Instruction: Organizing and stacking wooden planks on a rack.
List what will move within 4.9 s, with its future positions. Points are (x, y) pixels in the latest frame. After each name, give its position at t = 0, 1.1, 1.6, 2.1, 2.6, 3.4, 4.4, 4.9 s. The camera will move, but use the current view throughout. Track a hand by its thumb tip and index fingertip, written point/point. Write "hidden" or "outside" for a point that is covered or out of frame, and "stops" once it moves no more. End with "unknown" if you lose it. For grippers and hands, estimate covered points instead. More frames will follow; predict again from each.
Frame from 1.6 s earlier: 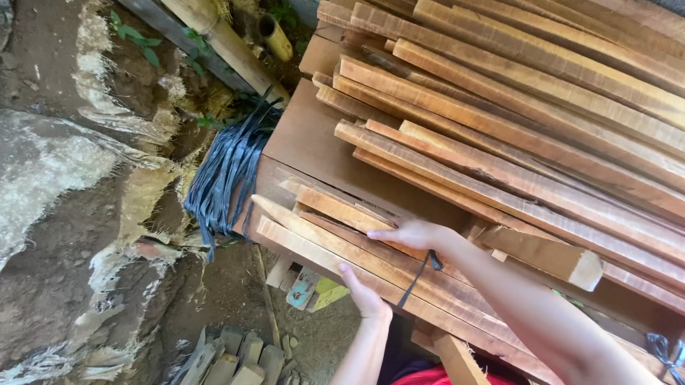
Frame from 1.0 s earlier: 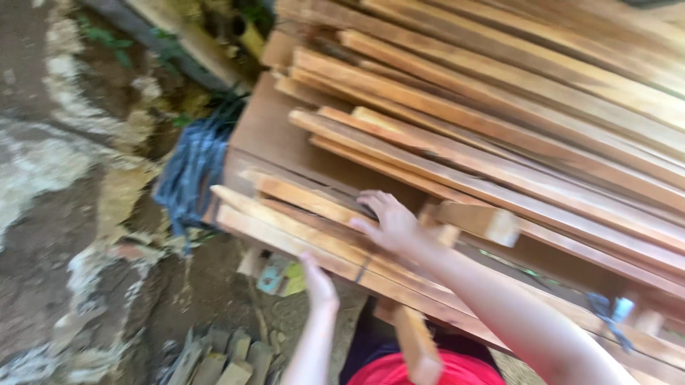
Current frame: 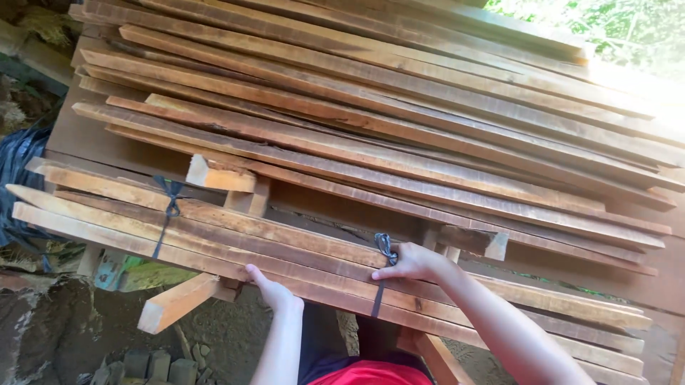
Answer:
tied bundle of wooden slats: (348, 274) (347, 270) (352, 289) (397, 338) outside outside outside outside
left hand: (248, 268)/(262, 266) (246, 272)/(260, 266) (225, 290)/(250, 273) (222, 327)/(261, 273) outside/(428, 371) outside outside outside
right hand: (377, 279)/(401, 267) (377, 271)/(396, 254) (386, 303)/(404, 268) outside/(495, 308) outside outside outside outside

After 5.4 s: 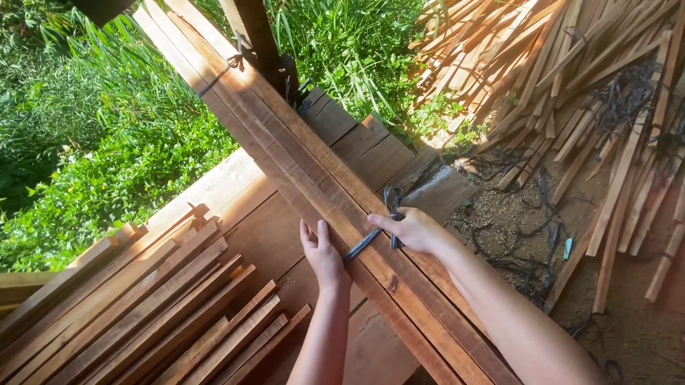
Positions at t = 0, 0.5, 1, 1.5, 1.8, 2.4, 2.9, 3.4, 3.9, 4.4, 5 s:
tied bundle of wooden slats: (348, 209) (332, 197) (338, 192) (343, 194) (354, 199) (385, 209) (390, 206) (398, 200) (401, 199) (403, 205) (414, 219)
left hand: (319, 224)/(306, 216) (337, 235)/(320, 230) (330, 234)/(319, 231) (356, 277)/(353, 258) (397, 317)/(379, 298) (462, 359)/(433, 333) (460, 370)/(430, 343) (462, 361)/(436, 335) (458, 348)/(430, 324) (457, 351)/(427, 326) (465, 366)/(437, 339)
right hand: (372, 221)/(389, 229) (350, 205)/(375, 186) (352, 194)/(376, 216) (407, 256)/(416, 230) (473, 317)/(476, 278) (517, 355)/(516, 319) (521, 359)/(522, 314) (521, 352)/(524, 311) (520, 341)/(526, 305) (519, 343)/(523, 313) (536, 361)/(536, 327)

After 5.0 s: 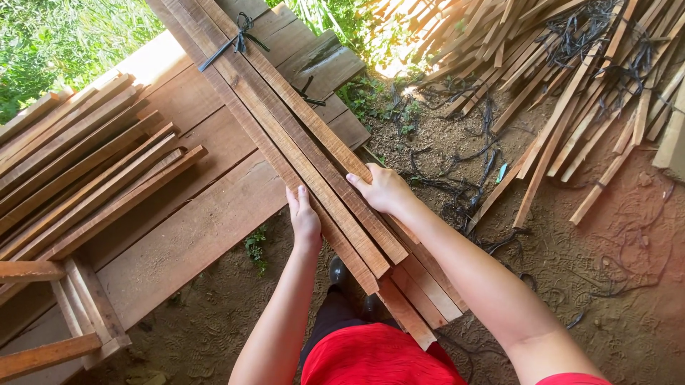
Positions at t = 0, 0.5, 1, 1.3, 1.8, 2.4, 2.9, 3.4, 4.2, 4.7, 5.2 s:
tied bundle of wooden slats: (217, 32) (228, 43) (233, 50) (239, 54) (245, 59) (250, 62) (246, 70) (248, 69) (254, 99) (262, 85) (253, 70)
left hand: (299, 188)/(291, 179) (312, 200)/(301, 190) (319, 212)/(307, 199) (324, 219)/(313, 205) (332, 226)/(320, 212) (338, 231)/(325, 217) (333, 263)/(360, 248) (326, 260)/(337, 254) (319, 224)/(348, 221) (318, 213)/(342, 211) (329, 220)/(346, 218)
right hand: (349, 177)/(371, 166) (362, 190)/(383, 178) (371, 200)/(392, 186) (378, 208)/(398, 191) (386, 216)/(404, 199) (396, 220)/(409, 201) (425, 243)/(407, 251) (431, 228)/(419, 228) (386, 205)/(384, 205) (391, 190)/(388, 196) (395, 188)/(394, 198)

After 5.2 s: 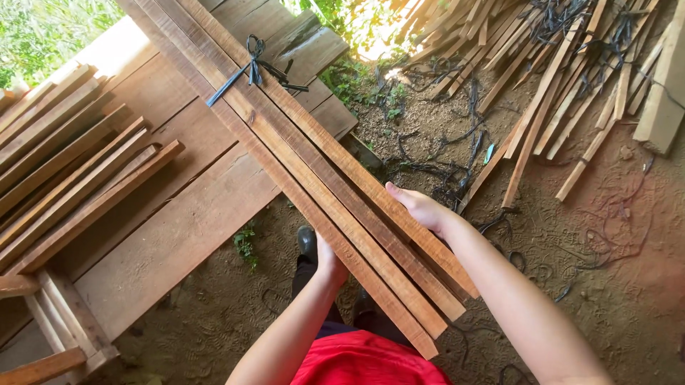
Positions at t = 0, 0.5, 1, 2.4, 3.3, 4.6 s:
tied bundle of wooden slats: (227, 60) (231, 96) (247, 109) (230, 96) (196, 72) (141, 106)
left hand: (320, 220)/(336, 214) (228, 197)/(247, 195) (178, 111)/(213, 126) (168, 58)/(181, 70) (253, 155)/(233, 122) (28, 299)/outside
right hand: (387, 185)/(385, 193) (333, 155)/(340, 159) (234, 62)/(259, 88) (199, 40)/(222, 53) (249, 139)/(251, 104) (76, 261)/(75, 223)

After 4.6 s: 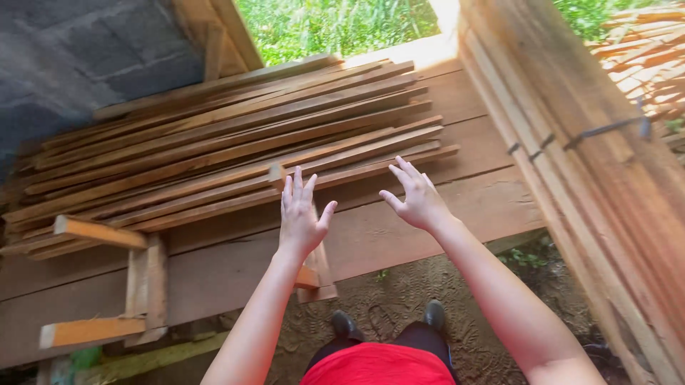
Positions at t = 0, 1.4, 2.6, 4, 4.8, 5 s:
single wooden slat with tapered end: (241, 174) (241, 174) (251, 186) (250, 188) (207, 268) (239, 267)
left hand: (334, 204)/(313, 174) (195, 227)/(182, 209) (204, 204)/(189, 187) (193, 199)/(187, 187) (153, 277)/(148, 258) (183, 282)/(178, 266)
right hand: (382, 196)/(392, 165) (211, 213)/(212, 197) (231, 187)/(252, 164) (234, 186)/(240, 170) (214, 265)/(220, 244) (235, 268)/(241, 251)

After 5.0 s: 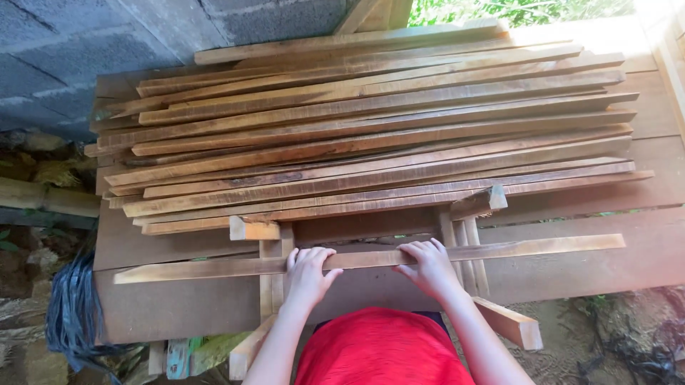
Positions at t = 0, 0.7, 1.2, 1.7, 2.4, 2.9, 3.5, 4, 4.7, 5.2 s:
single wooden slat with tapered end: (372, 259) (378, 238) (379, 254) (391, 295) (386, 306) (387, 308) (390, 305) (390, 306) (380, 306) (384, 307)
left hand: (340, 275)/(332, 256) (341, 250)/(334, 234) (344, 263)/(332, 247) (351, 303)/(341, 289) (346, 310)/(336, 293) (345, 313)/(333, 296) (348, 310)/(336, 293) (346, 313)/(335, 301) (351, 311)/(343, 295) (355, 319)/(346, 300)
right hand: (397, 269)/(402, 249) (388, 247)/(389, 229) (386, 257)/(393, 241) (396, 297)/(400, 279) (391, 308)/(396, 291) (388, 312)/(394, 294) (392, 308)/(398, 291) (392, 308)/(400, 294) (383, 304)/(397, 295) (383, 310)/(399, 294)

